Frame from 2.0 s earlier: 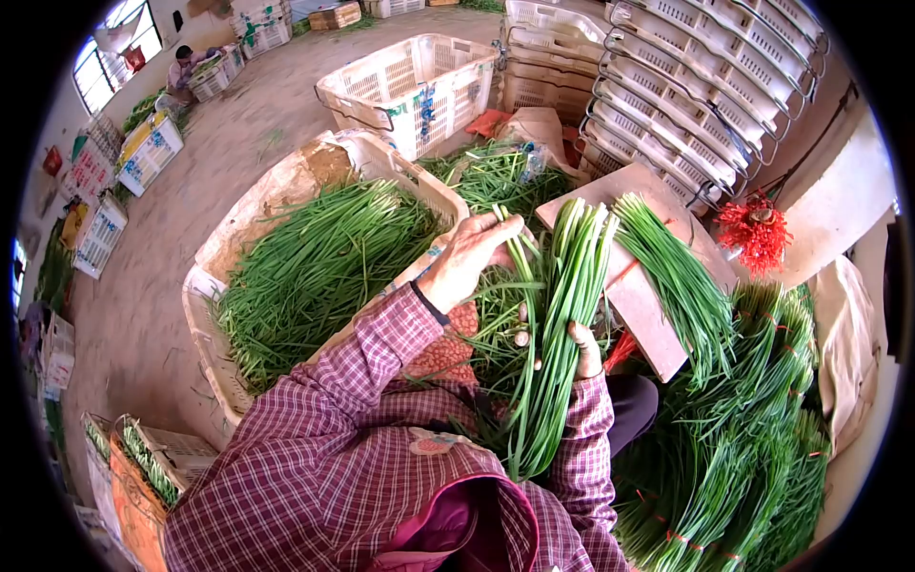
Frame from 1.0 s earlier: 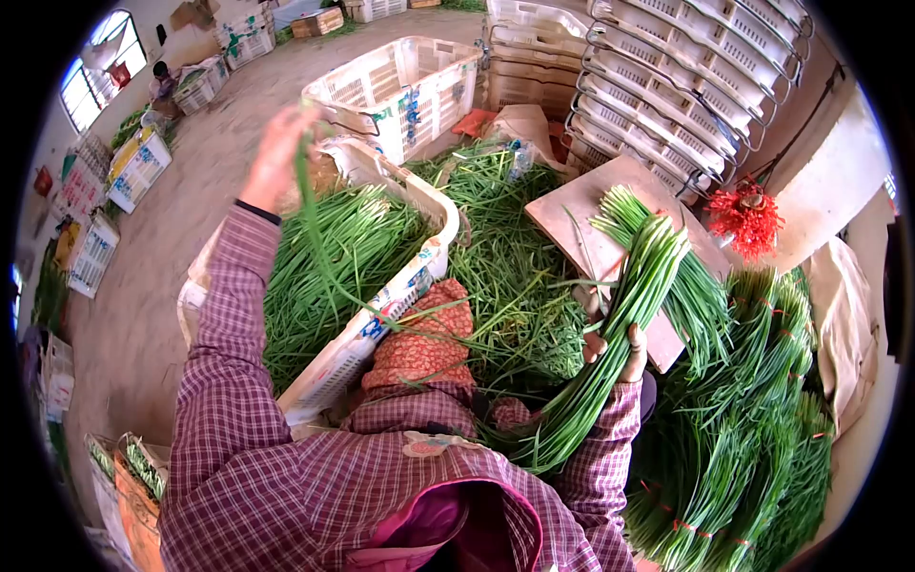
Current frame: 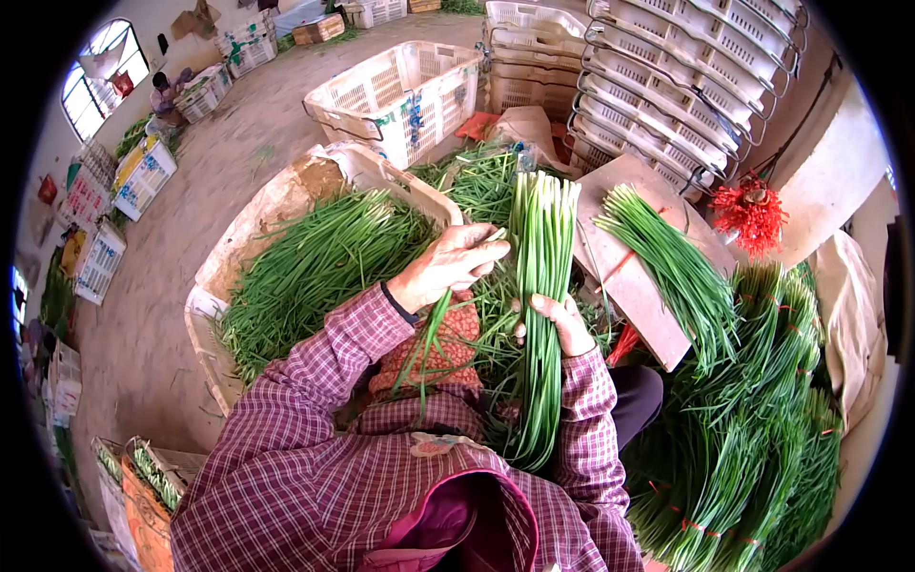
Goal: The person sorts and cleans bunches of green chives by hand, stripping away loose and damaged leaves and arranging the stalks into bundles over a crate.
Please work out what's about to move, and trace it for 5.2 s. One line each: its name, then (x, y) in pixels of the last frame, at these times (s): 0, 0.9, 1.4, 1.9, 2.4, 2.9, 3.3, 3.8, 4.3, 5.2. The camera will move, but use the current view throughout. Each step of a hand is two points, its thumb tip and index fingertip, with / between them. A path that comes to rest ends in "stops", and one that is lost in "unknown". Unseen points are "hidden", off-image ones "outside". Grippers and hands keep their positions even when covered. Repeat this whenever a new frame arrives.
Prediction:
bunch of green chives: (543, 303) (488, 330) (515, 342) (516, 346) (491, 349) (498, 349) (502, 351) (391, 263) (469, 299) (426, 267)
left hand: (503, 249)/(503, 254) (466, 258)/(485, 239) (516, 287)/(519, 247) (505, 276)/(505, 257) (490, 256)/(497, 254) (475, 241)/(499, 242) (477, 244)/(496, 243) (340, 145)/(347, 155) (454, 196)/(465, 202) (368, 142)/(379, 127)
right hand: (534, 297)/(523, 286) (478, 336)/(486, 307) (502, 256)/(509, 233) (534, 237)/(532, 233) (538, 270)/(552, 260) (502, 273)/(508, 256) (494, 267)/(500, 257) (704, 209)/(702, 207) (490, 187)/(492, 187) (478, 291)/(483, 223)

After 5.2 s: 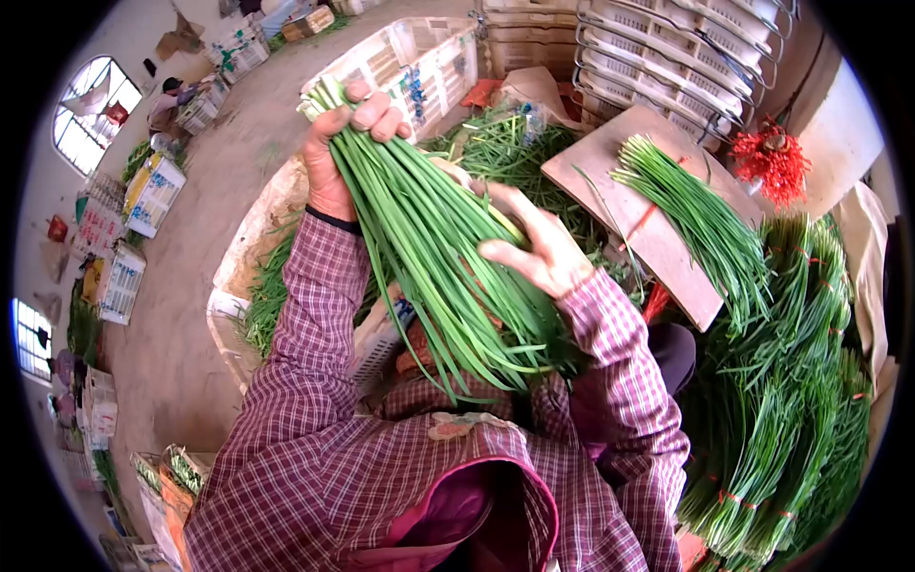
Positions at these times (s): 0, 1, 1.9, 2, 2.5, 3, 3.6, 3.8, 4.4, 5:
bunch of green chives: (422, 236) (386, 215) (394, 217) (390, 221) (351, 226) (383, 189) (339, 187) (396, 280) (405, 296) (408, 301)
left hand: (341, 114)/(351, 97) (359, 147)/(363, 135) (405, 152)/(424, 129) (407, 158)/(426, 134) (337, 126)/(355, 103) (406, 100)/(420, 79) (452, 209)/(445, 211) (487, 342)/(496, 330) (497, 371)/(495, 365) (487, 384)/(486, 380)
right hand: (482, 256)/(482, 183) (557, 171)/(559, 163) (606, 212)/(609, 213) (609, 214)/(612, 213) (675, 244)/(674, 245) (566, 209)/(567, 191) (552, 279)/(550, 274) (538, 300)/(536, 296) (463, 287)/(474, 292) (435, 260)/(443, 256)

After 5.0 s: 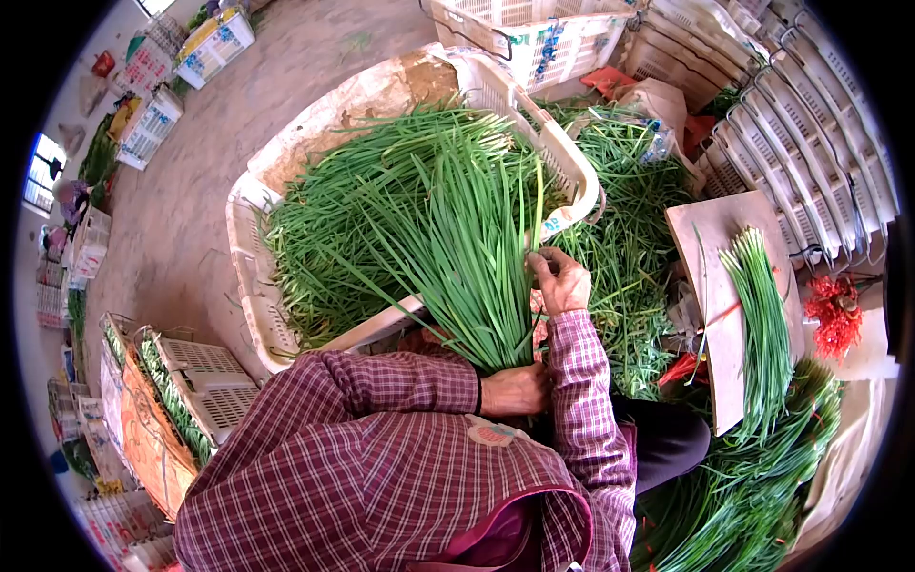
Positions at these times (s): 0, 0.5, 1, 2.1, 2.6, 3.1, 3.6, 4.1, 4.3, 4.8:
left hand: (525, 400)/(526, 396) (536, 401)/(537, 394) (537, 409)/(536, 400) (529, 415)/(529, 404) stops
right hand: (534, 256)/(540, 253) (605, 274)/(597, 275) (599, 253)/(596, 253) (623, 207)/(619, 209) (494, 243)/(505, 244) (517, 244)/(521, 246) (621, 244)/(627, 228) (436, 258)/(455, 258) (433, 251)/(449, 250) (499, 211)/(493, 218)

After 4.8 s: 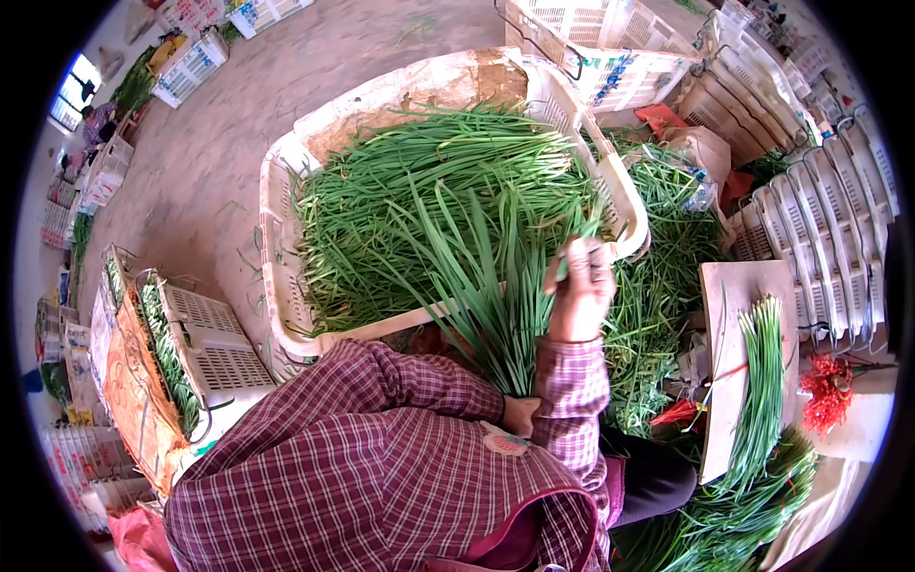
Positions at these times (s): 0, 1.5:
right hand: (579, 242)/(570, 246) (540, 254)/(547, 252)

